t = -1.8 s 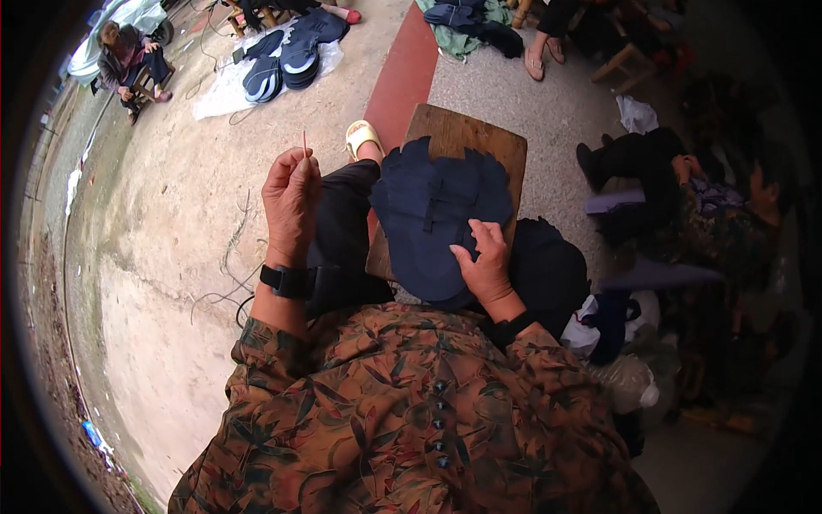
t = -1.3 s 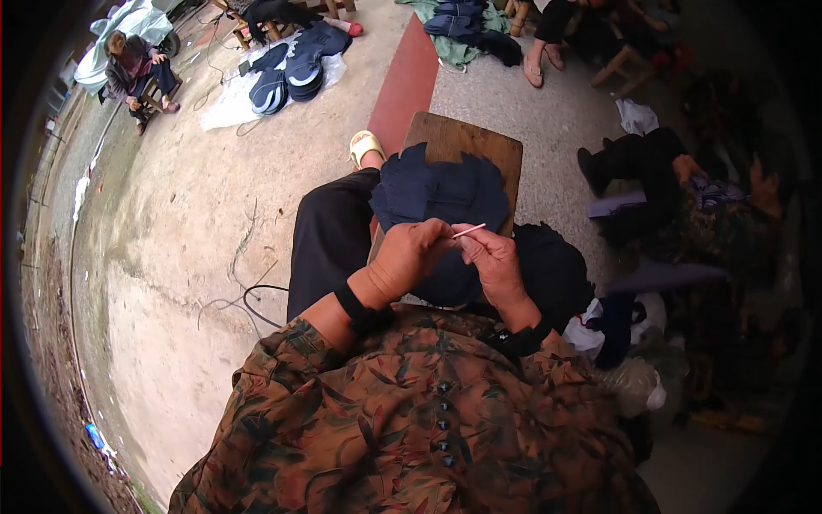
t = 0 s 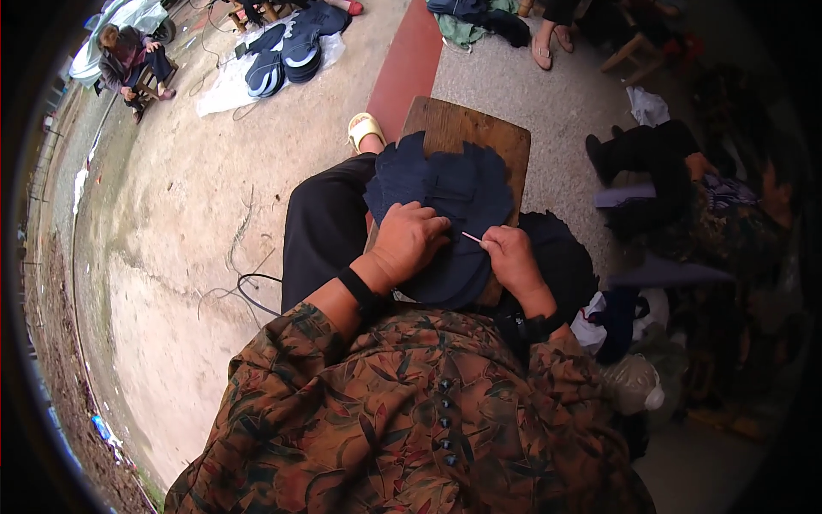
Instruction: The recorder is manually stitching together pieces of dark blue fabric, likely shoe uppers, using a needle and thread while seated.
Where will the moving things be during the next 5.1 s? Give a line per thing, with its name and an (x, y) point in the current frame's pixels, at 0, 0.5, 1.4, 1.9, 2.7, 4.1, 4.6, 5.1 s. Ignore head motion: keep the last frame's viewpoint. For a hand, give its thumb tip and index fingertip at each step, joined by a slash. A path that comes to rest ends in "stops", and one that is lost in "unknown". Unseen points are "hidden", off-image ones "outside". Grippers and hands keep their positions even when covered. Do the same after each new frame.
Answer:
pink lacing needle: (473, 238) (470, 238) (468, 232) (418, 205) (447, 169) (354, 152) (406, 207) (436, 211)
left hand: (442, 241)/(447, 226) (445, 243)/(450, 228) (440, 238)/(441, 233) (387, 208)/(384, 206) (442, 180)/(451, 185) (356, 168)/(357, 159) (383, 206)/(392, 201) (415, 213)/(415, 211)
right hand: (482, 242)/(488, 244) (476, 241)/(481, 244) (457, 271)/(472, 228) (450, 264)/(470, 230) (439, 242)/(458, 231) (445, 242)/(467, 227) (422, 259)/(423, 219) (420, 262)/(420, 222)

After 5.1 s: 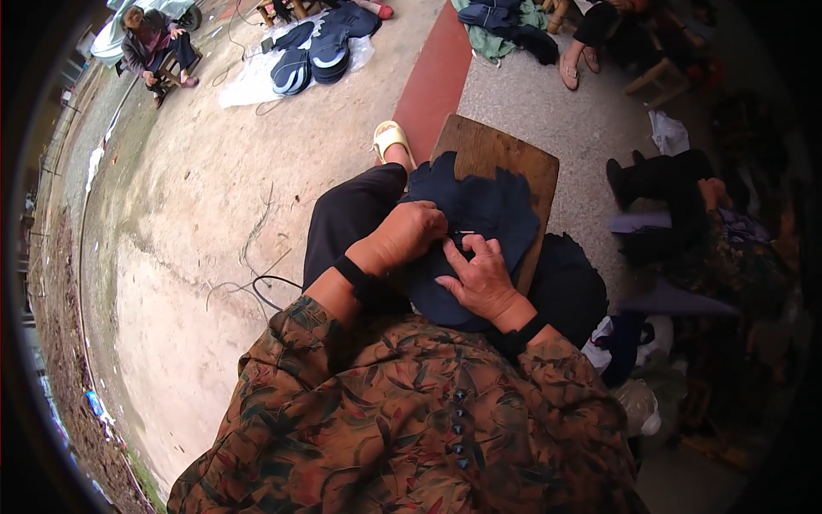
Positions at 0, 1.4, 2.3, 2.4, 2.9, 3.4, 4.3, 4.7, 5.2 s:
pink lacing needle: (462, 233) (497, 242) (493, 214) (513, 193) (525, 206) (522, 219) (494, 236) (486, 229) (496, 233)
dark blue fabric shoe upper: (466, 226) (470, 236) (463, 235) (467, 234) (473, 235) (474, 236) (472, 244) stops
left hand: (441, 232)/(442, 231) (455, 251)/(441, 217) (448, 255)/(447, 216) (448, 255)/(447, 215) (453, 255)/(449, 216) (457, 247)/(451, 214) (465, 238)/(475, 228) (472, 227)/(473, 225) (478, 228)/(477, 220)
right hand: (442, 281)/(446, 242) (506, 248)/(511, 249) (493, 195)/(490, 211) (514, 189)/(510, 206) (519, 211)/(517, 223) (530, 227)/(528, 238) (501, 239)/(507, 242) (492, 231)/(499, 233) (492, 238)/(500, 230)

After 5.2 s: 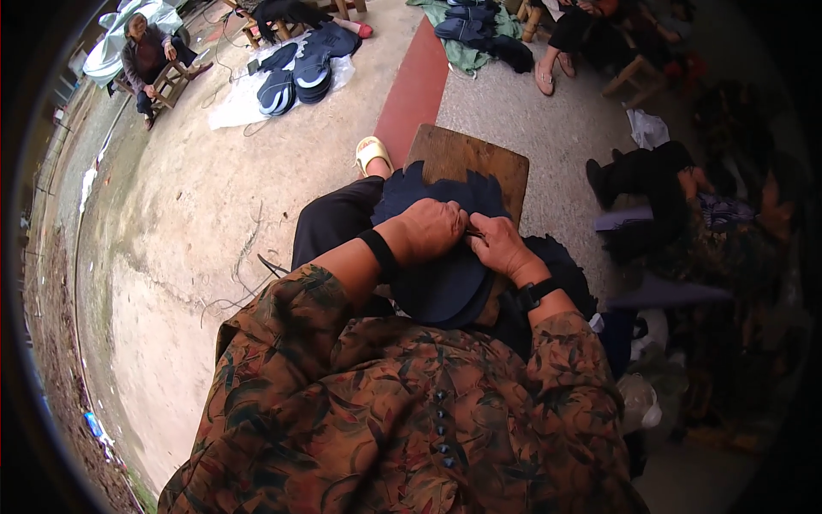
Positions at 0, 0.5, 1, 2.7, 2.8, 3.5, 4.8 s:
pink lacing needle: (471, 233) (435, 220) (428, 211) (435, 188) (438, 186) (415, 172) (423, 175)
dark blue fabric shoe upper: (444, 249) (444, 242) (437, 240) (441, 245) (441, 245) (437, 240) (426, 234)
left hand: (453, 229)/(451, 222) (415, 216)/(415, 214) (411, 215)/(414, 212) (452, 198)/(452, 201) (460, 198)/(457, 202) (431, 186)/(431, 188) (420, 190)/(422, 183)
right hand: (468, 238)/(475, 230) (454, 256)/(477, 232) (451, 238)/(465, 211) (448, 210)/(445, 211) (450, 209)/(448, 207) (456, 220)/(454, 208) (438, 218)/(444, 205)

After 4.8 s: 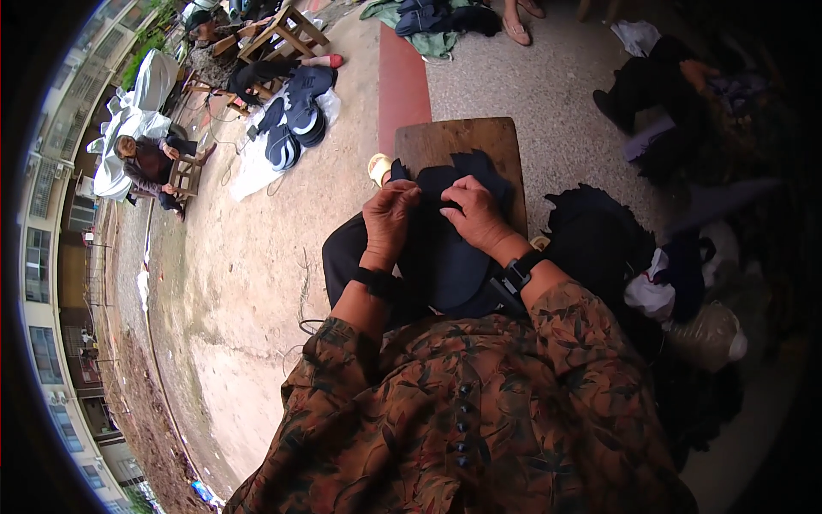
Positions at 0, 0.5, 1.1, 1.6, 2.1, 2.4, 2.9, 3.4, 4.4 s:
pink lacing needle: (411, 177) (408, 176) (412, 202) (415, 211) (426, 207) (442, 206) (438, 207) (475, 211) (461, 173)
dark blue fabric shoe upper: (437, 231) (434, 232) (436, 235) (437, 237) (440, 236) (441, 233) (447, 234) (456, 230) (451, 235)
left hand: (414, 192)/(414, 185) (412, 200)/(415, 183) (394, 218)/(403, 211) (391, 225)/(401, 218) (411, 209)/(415, 206) (420, 211)/(423, 206) (424, 206)/(422, 203) (419, 206)/(415, 203) (426, 230)/(422, 217)
right hand: (443, 211)/(444, 197) (441, 214)/(444, 203) (443, 219)/(437, 200) (446, 221)/(436, 206) (448, 222)/(442, 201) (447, 209)/(447, 197) (453, 207)/(451, 206) (493, 215)/(496, 215) (466, 191)/(470, 194)

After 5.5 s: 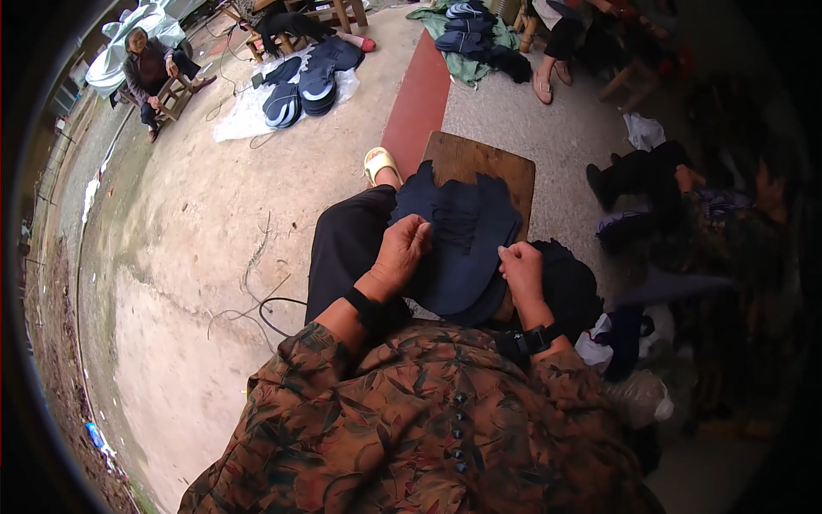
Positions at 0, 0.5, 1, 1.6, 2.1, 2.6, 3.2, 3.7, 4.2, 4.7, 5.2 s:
dark blue fabric shoe upper: (456, 238) (463, 236) (457, 237) (456, 235) (437, 232) (630, 319) (556, 267) stops
left hand: (428, 227)/(428, 234) (451, 242)/(452, 228) (450, 246)/(452, 227) (439, 252)/(438, 234) (433, 250)/(434, 234) (421, 230)/(427, 218) (432, 236)/(435, 230) (441, 234)/(442, 229) (428, 249)/(438, 241) (416, 259)/(428, 250) (421, 260)/(433, 249)
right hand: (500, 247)/(503, 257) (479, 245)/(494, 224) (461, 248)/(469, 230) (482, 244)/(492, 257) (476, 223)/(478, 224) (644, 326)/(646, 322) (533, 385)/(536, 394) (571, 229)/(570, 231) (476, 291)/(473, 292) (464, 315)/(465, 317) (459, 308)/(460, 309)

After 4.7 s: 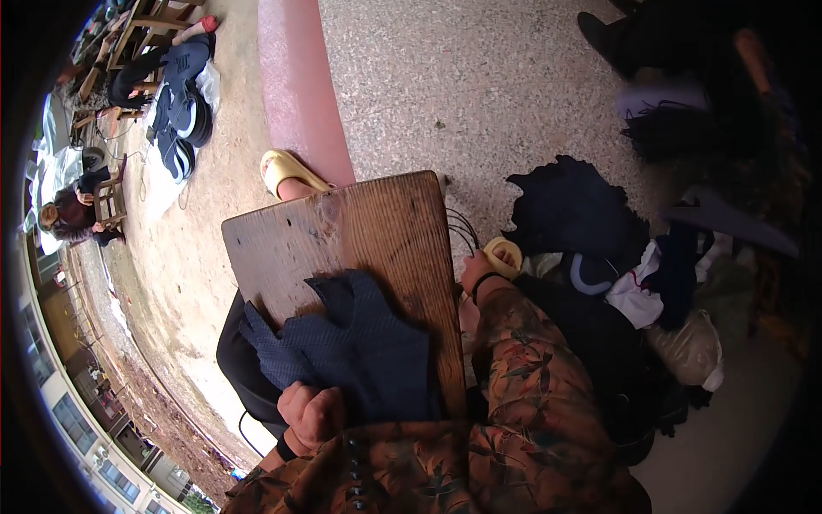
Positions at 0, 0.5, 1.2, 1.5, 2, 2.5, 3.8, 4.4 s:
black cord lace: (462, 234) (464, 232) (461, 230) (460, 229) (458, 227) (448, 220) (456, 211) (512, 285)
left hand: (330, 391)/(331, 391) (335, 390)/(337, 387) (348, 386)/(342, 389) (351, 394)/(342, 385) (333, 389)/(332, 389) (336, 409)/(329, 398) (334, 396)/(325, 386) (328, 353)/(326, 358)
right hand: (472, 283)/(475, 281) (463, 275)/(466, 273) (457, 241)/(459, 234) (460, 242)/(462, 235) (470, 239)/(475, 228) (458, 242)/(459, 239) (466, 222)/(470, 225) (564, 248)/(560, 238)

